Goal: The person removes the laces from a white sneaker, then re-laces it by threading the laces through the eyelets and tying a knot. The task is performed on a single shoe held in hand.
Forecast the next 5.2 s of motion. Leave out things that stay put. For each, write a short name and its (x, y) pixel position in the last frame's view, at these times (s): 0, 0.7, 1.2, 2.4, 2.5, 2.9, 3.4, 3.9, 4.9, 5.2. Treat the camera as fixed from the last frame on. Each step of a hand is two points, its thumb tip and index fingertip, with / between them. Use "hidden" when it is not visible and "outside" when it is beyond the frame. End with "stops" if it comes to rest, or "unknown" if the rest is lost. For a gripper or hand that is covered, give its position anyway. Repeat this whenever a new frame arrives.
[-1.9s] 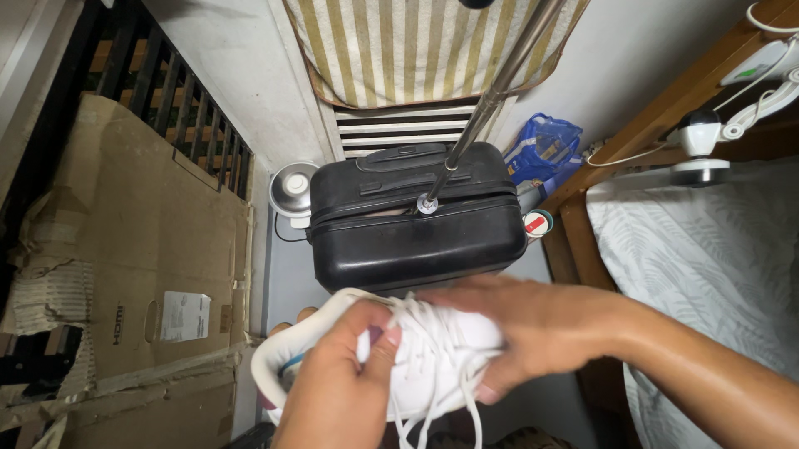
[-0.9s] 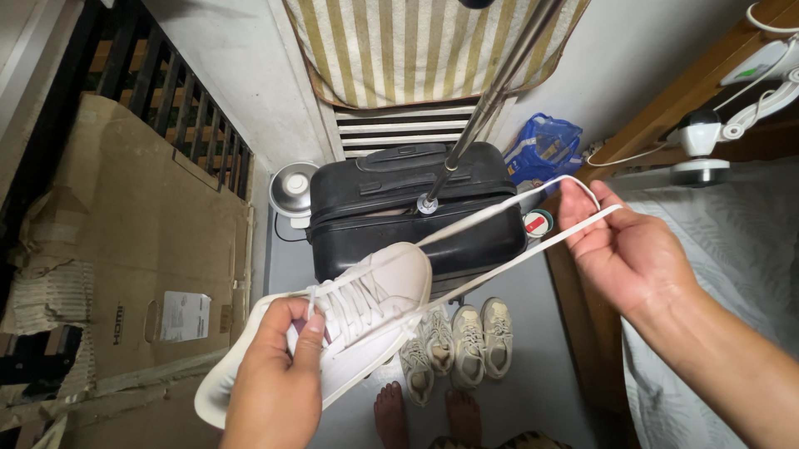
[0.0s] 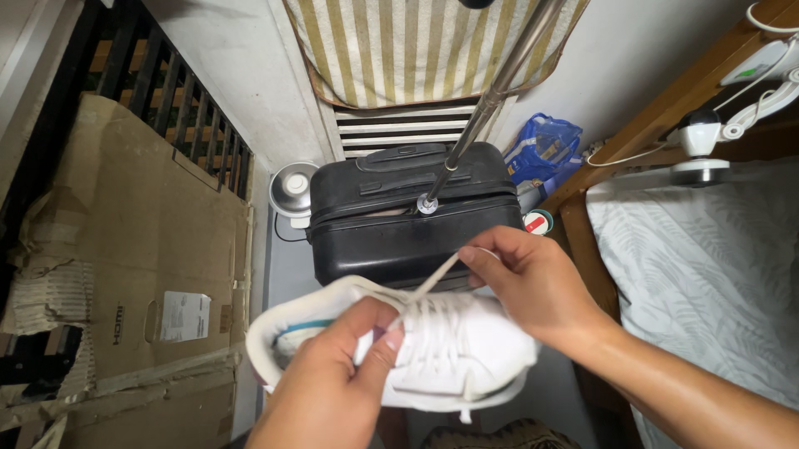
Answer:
white sneaker: (406, 347) (406, 339) (407, 342) (401, 366) (404, 366) (412, 375) (420, 370) (372, 317) (392, 362) (379, 359)
white shoelace: (431, 306) (435, 318) (438, 321) (407, 325) (411, 325) (429, 316) (439, 342) (406, 304) (424, 341) (420, 332)
left hand: (398, 333)/(399, 327) (405, 311)/(402, 314) (410, 314)/(410, 314) (397, 329)/(396, 323) (408, 328)/(406, 317) (413, 357)/(402, 343) (422, 343)/(416, 338) (369, 288)/(364, 297) (395, 336)/(391, 341) (379, 338)/(376, 345)
right hand: (464, 258)/(460, 266) (467, 287)/(458, 264) (471, 297)/(456, 267) (408, 345)/(397, 300) (397, 331)/(385, 313) (455, 218)/(445, 227) (438, 272)/(420, 278) (478, 337)/(451, 340) (479, 316)/(474, 288) (497, 278)/(483, 271)

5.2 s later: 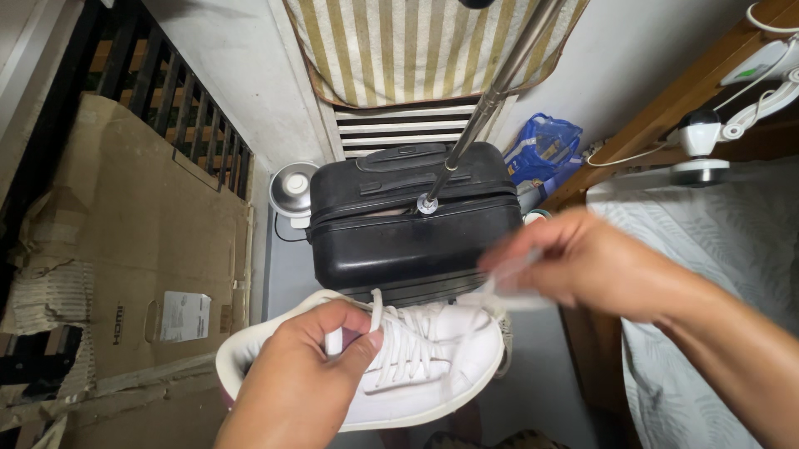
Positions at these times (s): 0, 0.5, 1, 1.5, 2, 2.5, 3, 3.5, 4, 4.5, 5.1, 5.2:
white sneaker: (377, 362) (409, 381) (411, 401) (409, 395) (405, 407) (408, 403) (405, 407) (401, 394) (397, 404) (393, 407) (397, 410) (397, 413)
white shoelace: (418, 334) (418, 357) (430, 357) (421, 382) (424, 370) (423, 388) (411, 375) (409, 388) (406, 376) (422, 411) stops
left hand: (378, 340)/(375, 347) (416, 341)/(408, 335) (403, 382)/(400, 374) (409, 366)/(404, 361) (408, 375)/(387, 386) (417, 372)/(404, 383) (399, 333)/(407, 379) (340, 293)/(358, 298) (353, 296)/(377, 333) (345, 301)/(369, 331) (378, 310)/(389, 339) (393, 328)/(394, 335)
right hand: (496, 281)/(482, 274) (397, 319)/(399, 322) (462, 254)/(452, 268) (421, 362)/(407, 344) (454, 259)/(450, 262) (414, 360)/(410, 357) (449, 267)/(445, 280) (407, 349)/(400, 334) (425, 277)/(427, 283) (411, 375)/(399, 354) (406, 325)/(413, 313) (403, 326)/(413, 316)

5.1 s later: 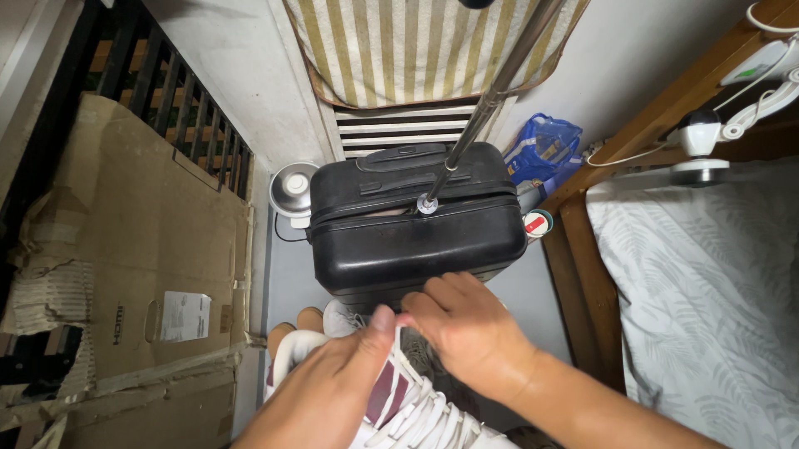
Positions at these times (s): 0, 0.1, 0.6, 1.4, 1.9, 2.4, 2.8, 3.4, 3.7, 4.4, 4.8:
white sneaker: (397, 409) (397, 412) (385, 364) (385, 362) (381, 365) (391, 402) (381, 385) (319, 373) (381, 368) (352, 346) (385, 353)
white shoelace: (418, 412) (418, 414) (406, 364) (402, 362) (400, 362) (407, 402) (403, 372) (375, 305) (402, 361) (371, 330) (406, 343)
left hand: (378, 308)/(389, 337) (393, 327)/(395, 334) (366, 385)/(314, 296) (361, 333)/(376, 342) (347, 316)/(365, 328) (371, 325)/(399, 351) (373, 355)/(376, 356) (300, 324)/(313, 341) (369, 289)/(388, 331) (326, 298)/(336, 321) (374, 302)/(369, 332)
right hand: (406, 324)/(413, 312) (403, 324)/(413, 315) (425, 327)/(417, 323) (433, 345)/(421, 309) (433, 346)/(416, 303) (397, 364)/(374, 342) (419, 329)/(415, 321) (525, 286)/(525, 290) (392, 321)/(386, 320) (502, 288)/(490, 282) (445, 293)/(447, 307)

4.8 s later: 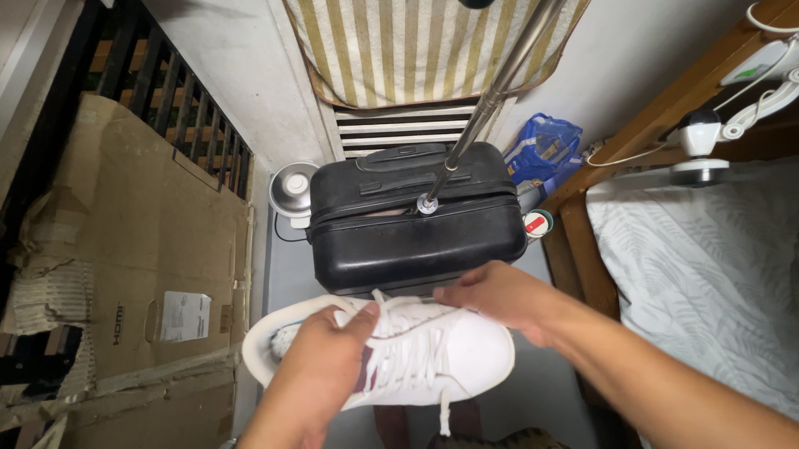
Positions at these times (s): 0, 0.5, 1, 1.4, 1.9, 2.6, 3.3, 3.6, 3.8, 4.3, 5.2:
white sneaker: (385, 353) (387, 378) (390, 371) (398, 377) (390, 362) (389, 354) (377, 354) (387, 303) (375, 314) (397, 292) (390, 305)
white shoelace: (406, 343) (418, 368) (415, 365) (419, 380) (416, 368) (414, 368) (406, 372) (394, 287) (402, 296) (422, 284) (425, 312)
left hand: (374, 301)/(369, 331) (366, 310)/(379, 342) (361, 327)/(379, 350) (378, 327)/(395, 353) (374, 312)/(396, 328) (372, 299)/(397, 316) (339, 289)/(358, 308) (329, 262)/(390, 271) (288, 289)/(362, 289) (301, 285)/(369, 289) (296, 318)/(383, 302)
right hand: (445, 293)/(447, 306) (455, 277)/(437, 276) (435, 319)/(423, 312) (422, 327)/(407, 320) (407, 312)/(399, 301) (410, 334)/(380, 299) (395, 341)/(367, 310) (394, 404)/(395, 386) (493, 317)/(494, 323) (556, 345)/(545, 326) (550, 420)/(553, 421)

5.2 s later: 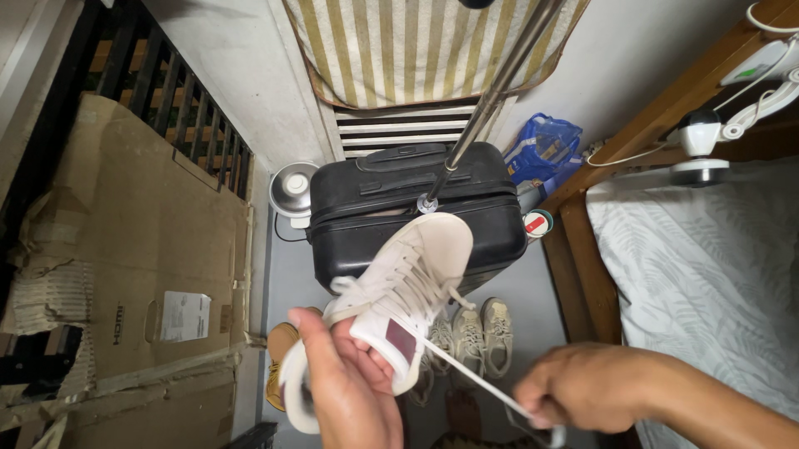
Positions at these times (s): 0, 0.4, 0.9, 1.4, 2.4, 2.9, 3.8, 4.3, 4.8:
white sneaker: (390, 306) (399, 291) (391, 290) (391, 298) (391, 295) (386, 310) (373, 285) (382, 311) (393, 315)
white shoelace: (424, 312) (424, 269) (413, 269) (398, 300) (401, 300) (395, 307) (373, 275) (398, 294) (412, 290)
left hand: (296, 318)/(383, 302) (308, 304)/(392, 272) (327, 308)/(379, 298) (324, 302)/(368, 288) (310, 294)/(357, 286) (328, 293)/(352, 297) (318, 289)/(366, 252) (276, 312)/(379, 278) (296, 315)/(395, 287)
right hand: (550, 421)/(552, 421) (448, 331)/(454, 310) (424, 327)/(430, 305) (450, 434)/(457, 418) (465, 447)/(465, 433) (445, 419)/(451, 389) (443, 353)/(433, 259) (470, 271)/(463, 270) (451, 281)/(451, 267)

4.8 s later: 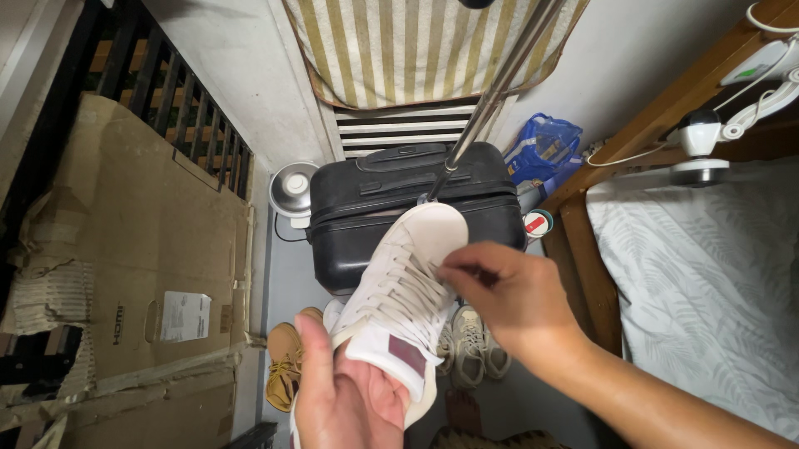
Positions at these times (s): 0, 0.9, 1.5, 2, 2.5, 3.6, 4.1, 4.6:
white sneaker: (393, 314) (396, 319) (382, 317) (370, 305) (299, 327) (336, 321) (370, 327) (375, 334)
white shoelace: (412, 289) (411, 300) (388, 299) (373, 299) (364, 325) (370, 324) (376, 315) (400, 334)
left hand: (296, 315)/(395, 286) (295, 314)/(398, 287) (382, 322)/(380, 292) (386, 335)/(369, 292) (318, 322)/(311, 303) (330, 325)/(328, 312) (358, 327)/(364, 309) (372, 337)/(371, 324)
right hand: (451, 280)/(451, 266) (451, 295)/(440, 265) (439, 380)/(429, 340) (427, 378)/(430, 371) (490, 321)/(486, 328) (534, 309)/(524, 307) (445, 330)/(438, 331) (505, 265)/(485, 260)

